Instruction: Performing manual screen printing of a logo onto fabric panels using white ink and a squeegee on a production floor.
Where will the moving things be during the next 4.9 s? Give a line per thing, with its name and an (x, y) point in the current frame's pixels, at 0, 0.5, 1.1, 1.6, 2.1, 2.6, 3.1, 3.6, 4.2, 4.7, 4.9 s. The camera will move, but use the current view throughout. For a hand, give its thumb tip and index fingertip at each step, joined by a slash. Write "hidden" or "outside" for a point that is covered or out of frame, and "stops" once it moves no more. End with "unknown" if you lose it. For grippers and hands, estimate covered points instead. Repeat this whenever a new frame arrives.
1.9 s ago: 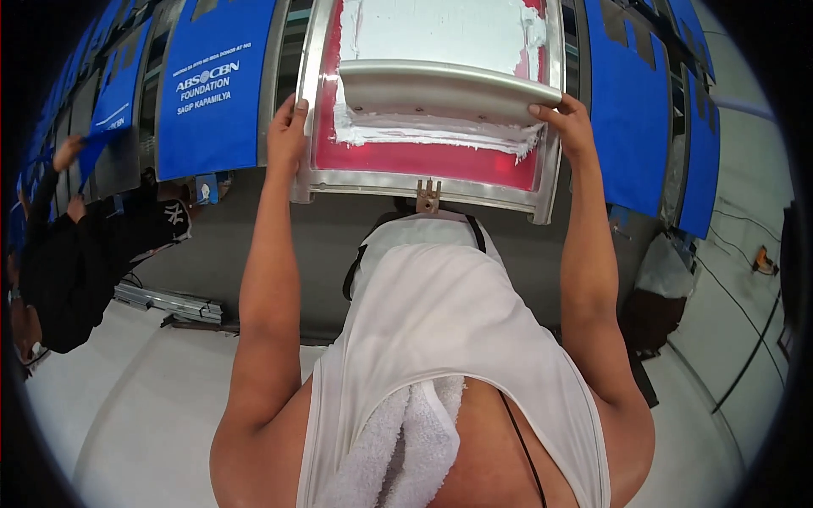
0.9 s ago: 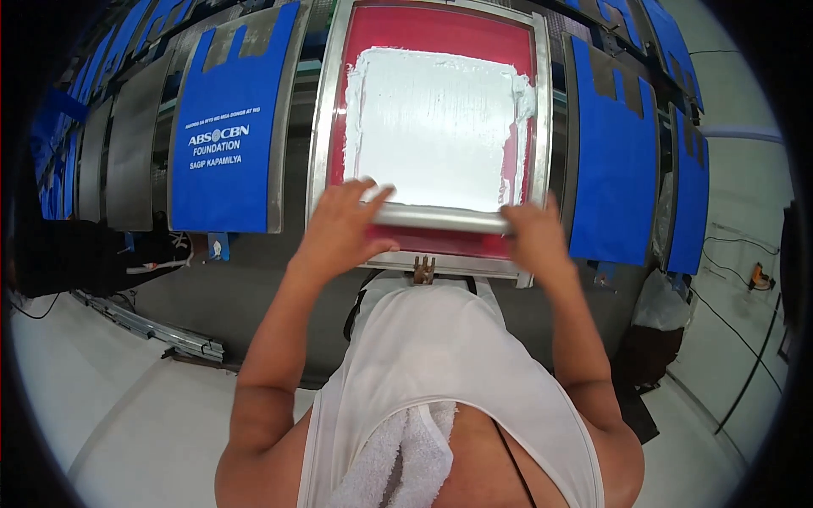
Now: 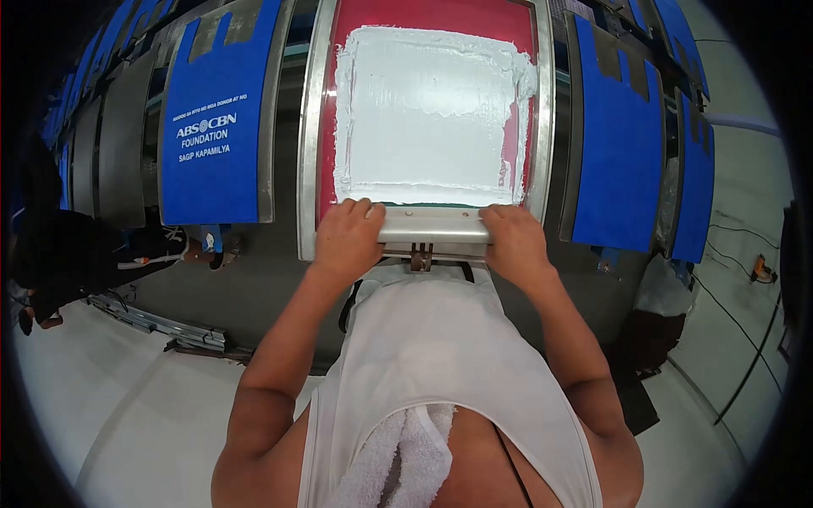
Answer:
metal printing frame with red screen: (432, 112) (432, 112) (432, 112) (432, 112) (432, 112) (432, 112) (428, 118) (427, 111) (428, 114) (550, 140) (601, 159)
metal-handled squeegee: (432, 225) (432, 140) (433, 228) (435, 49) (434, 158) (433, 13) (416, 16) (432, 229) (435, 152) (574, 187) (622, 199)
left hand: (374, 235)/(375, 220) (372, 152)/(377, 139) (372, 230)/(379, 211) (388, 59)/(378, 46) (370, 167)/(381, 150) (380, 27)/outside (427, 272)/(426, 285) (428, 268)/(423, 286) (300, 184)/(291, 182) (435, 182)/(420, 167) (533, 193)/(515, 179)
right hand: (502, 239)/(496, 221) (492, 161)/(486, 142) (494, 242)/(485, 219) (501, 71)/(488, 54) (496, 178)/(491, 162) (508, 29)/(492, 16) (469, 26)/(452, 10) (470, 244)/(456, 223) (511, 164)/(511, 156) (633, 211)/(631, 195) (664, 221)/(663, 206)

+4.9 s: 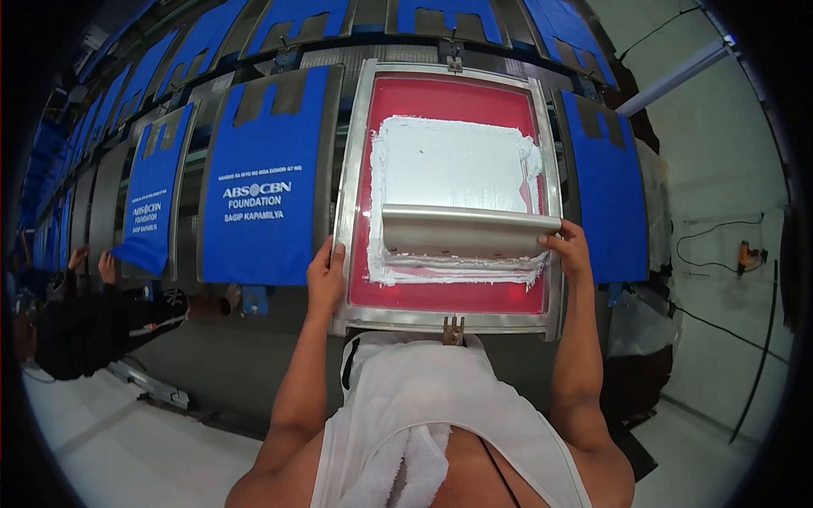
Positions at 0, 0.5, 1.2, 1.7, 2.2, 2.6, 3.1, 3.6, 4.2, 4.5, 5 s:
metal-handled squeegee: (470, 231) (466, 217) (463, 265) (461, 160) (469, 277) (463, 212) (470, 271) (460, 133) (463, 185) (462, 120) (447, 110)
left hand: (337, 246)/(332, 238) (348, 237)/(341, 231) (414, 271)/(408, 240) (411, 176)/(415, 159) (414, 294)/(419, 275) (408, 225)/(415, 210) (409, 275)/(416, 258) (422, 144)/(415, 129) (412, 193)/(415, 180) (423, 125)/(416, 106) (462, 325)/(463, 338)
right hand: (538, 239)/(537, 223) (536, 224)/(533, 209) (536, 274)/(527, 252) (515, 173)/(506, 160) (529, 289)/(518, 271) (516, 227)/(508, 207) (533, 272)/(519, 256) (512, 149)/(504, 137) (516, 200)/(511, 190) (519, 128)/(506, 119) (491, 116)/(476, 103)

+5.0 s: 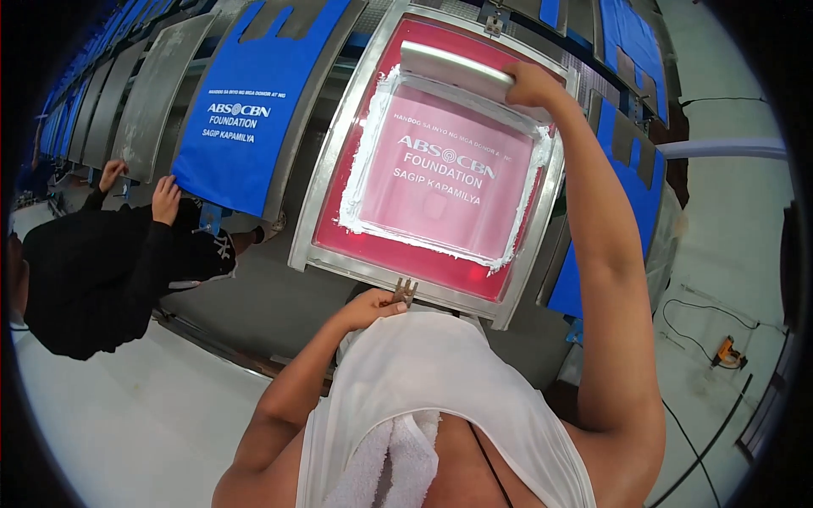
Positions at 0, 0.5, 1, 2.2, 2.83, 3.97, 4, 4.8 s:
metal printing frame with red screen: (443, 163) (449, 152) (446, 160) (595, 236) (599, 243) stops
metal-handled squeegee: (467, 74) (424, 254) (442, 220) (601, 267) (597, 268) (590, 319) (589, 318) (612, 248)
left hand: (406, 304)/(403, 316) (408, 303)/(398, 319) (380, 280)/(365, 281) (523, 255)/(510, 241) (523, 254)/(506, 237) (556, 321)/(567, 310) (555, 319)/(566, 310) (582, 244)/(584, 225)
right hand: (515, 96)/(504, 76) (461, 275)/(452, 249) (507, 253)/(514, 235) (638, 289)/(639, 275) (630, 295)/(631, 281) (616, 327)/(618, 316) (614, 328)/(615, 316) (638, 273)/(635, 256)

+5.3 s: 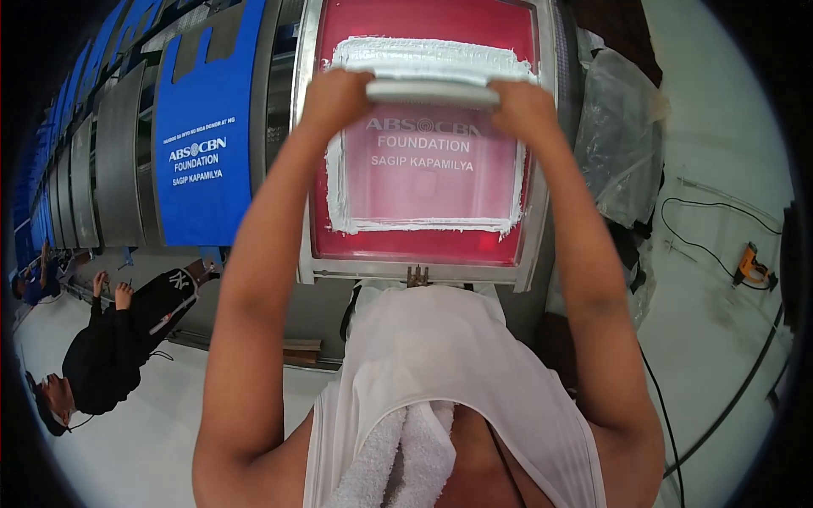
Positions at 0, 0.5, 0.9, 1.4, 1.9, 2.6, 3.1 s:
metal printing frame with red screen: (426, 127) (426, 127) (426, 127) (422, 135) (410, 133) (421, 127) (468, 134)
metal-handled squeegee: (431, 93) (431, 249) (432, 54) (421, 30) (410, 134) (431, 194) (491, 203)
left hand: (372, 105)/(372, 86) (363, 250)/(374, 229) (378, 67)/(370, 49) (415, 290)/(409, 300) (420, 296)/(416, 311) (387, 273)/(378, 278) (327, 217)/(318, 199)
right hand: (501, 116)/(495, 98) (496, 250)/(488, 230) (508, 75)/(495, 61) (495, 46)/(480, 31) (471, 154)/(451, 126) (513, 214)/(514, 192) (576, 229)/(575, 206)

